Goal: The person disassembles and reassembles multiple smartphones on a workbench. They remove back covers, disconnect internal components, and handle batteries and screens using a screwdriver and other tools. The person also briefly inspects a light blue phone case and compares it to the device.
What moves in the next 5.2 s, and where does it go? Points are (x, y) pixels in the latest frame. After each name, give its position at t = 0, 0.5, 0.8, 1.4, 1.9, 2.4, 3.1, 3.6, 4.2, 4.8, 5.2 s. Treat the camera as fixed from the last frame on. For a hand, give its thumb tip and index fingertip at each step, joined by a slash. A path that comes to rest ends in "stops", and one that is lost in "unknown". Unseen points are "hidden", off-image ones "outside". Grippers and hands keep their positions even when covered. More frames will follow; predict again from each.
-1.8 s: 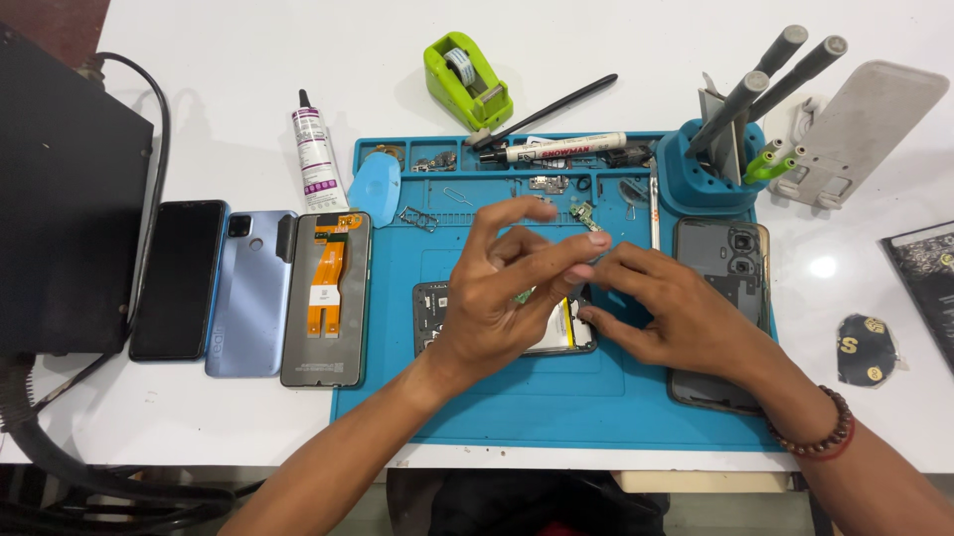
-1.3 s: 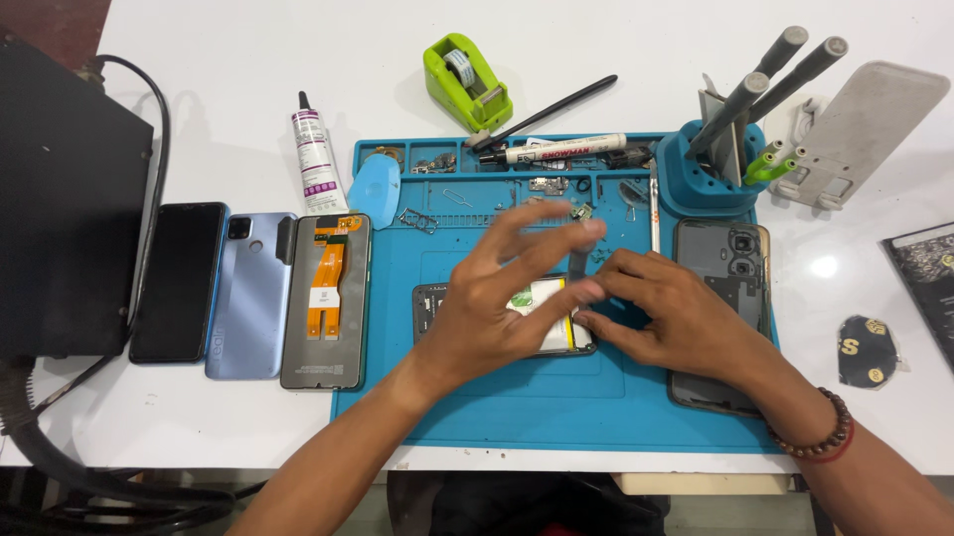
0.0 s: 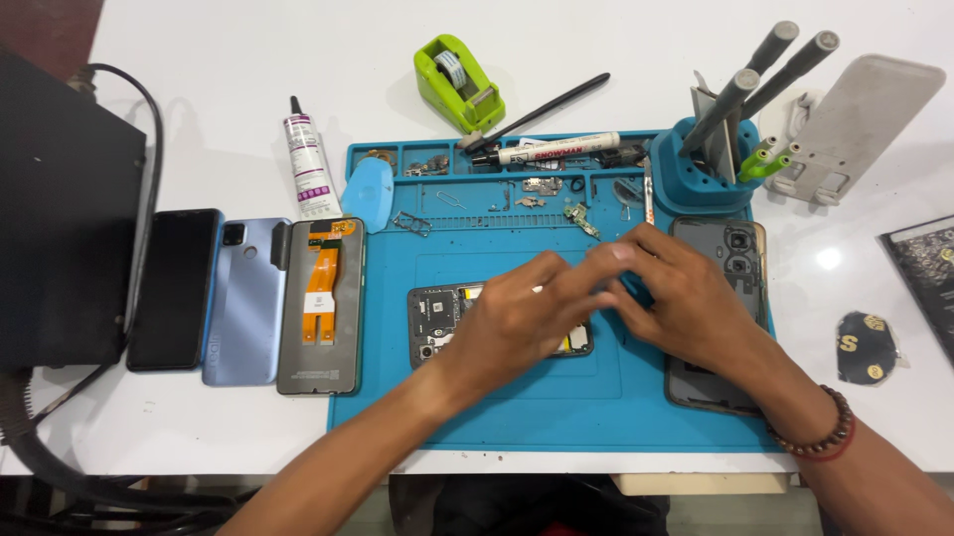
gray precision screwdriver: (601, 286) (589, 277) (591, 278) (559, 236) (573, 255) (582, 262) (607, 294) (599, 290) (595, 296) (595, 291) (591, 283)
left hand: (606, 305)/(624, 243) (596, 279)/(611, 247) (600, 277)/(612, 246) (579, 265)/(552, 185) (592, 286)/(578, 204) (598, 296)/(592, 216) (610, 314)/(625, 271) (600, 303)/(616, 275) (609, 321)/(625, 244) (595, 291)/(612, 261) (598, 304)/(605, 249)
right hand: (611, 288)/(609, 256) (606, 301)/(595, 271) (606, 310)/(589, 273) (588, 313)/(593, 292) (619, 278)/(601, 244) (618, 276)/(604, 248) (643, 281)/(627, 248) (631, 296)/(623, 274) (628, 304)/(616, 278) (635, 353)/(627, 338) (624, 327)/(623, 312)

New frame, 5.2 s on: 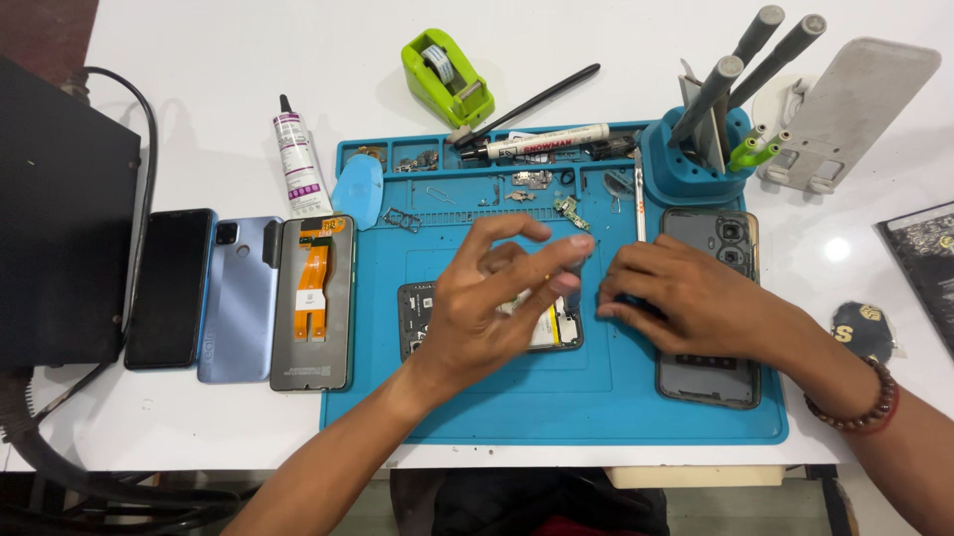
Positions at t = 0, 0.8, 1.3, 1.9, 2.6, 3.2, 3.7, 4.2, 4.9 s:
gray precision screwdriver: (571, 280) (558, 263) (582, 299) (587, 333) (578, 332) (582, 317) (562, 293) (567, 302) (571, 308)
left hand: (580, 301)/(583, 246) (576, 306)/(556, 201) (588, 341)/(601, 259) (590, 357)/(607, 317) (589, 343)/(602, 309) (585, 358)/(599, 272) (573, 343)/(574, 245) (572, 346)/(587, 261) (574, 350)/(589, 273)
right hand: (613, 323)/(612, 308) (603, 332)/(598, 307) (606, 332)/(601, 309) (605, 353)/(588, 301) (589, 368)/(582, 330) (589, 364)/(587, 341) (606, 302)/(593, 286) (612, 287)/(590, 255) (610, 302)/(602, 282)

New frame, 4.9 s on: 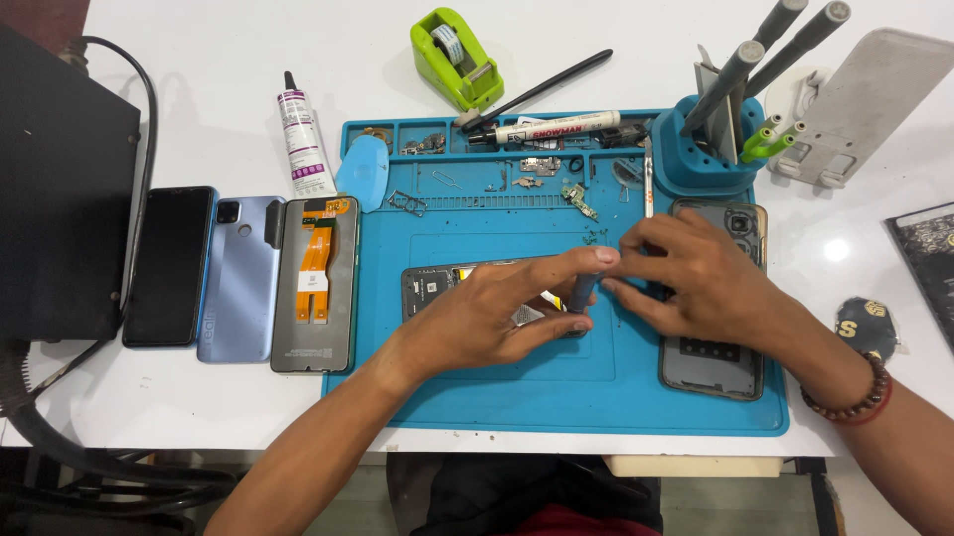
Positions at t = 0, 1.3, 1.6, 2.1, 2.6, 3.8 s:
gray precision screwdriver: (583, 292) (587, 317) (591, 320) (596, 321) (531, 233) (456, 167)
left hand: (583, 336)/(604, 256) (584, 330)/(607, 307) (588, 336)/(607, 308) (590, 345)/(613, 301) (557, 267)/(516, 175) (472, 187)/(487, 154)
right hand: (619, 289)/(612, 268) (587, 350)/(591, 323) (586, 350)/(589, 326) (589, 349)/(589, 327) (590, 313)/(588, 296) (597, 361)/(573, 246)

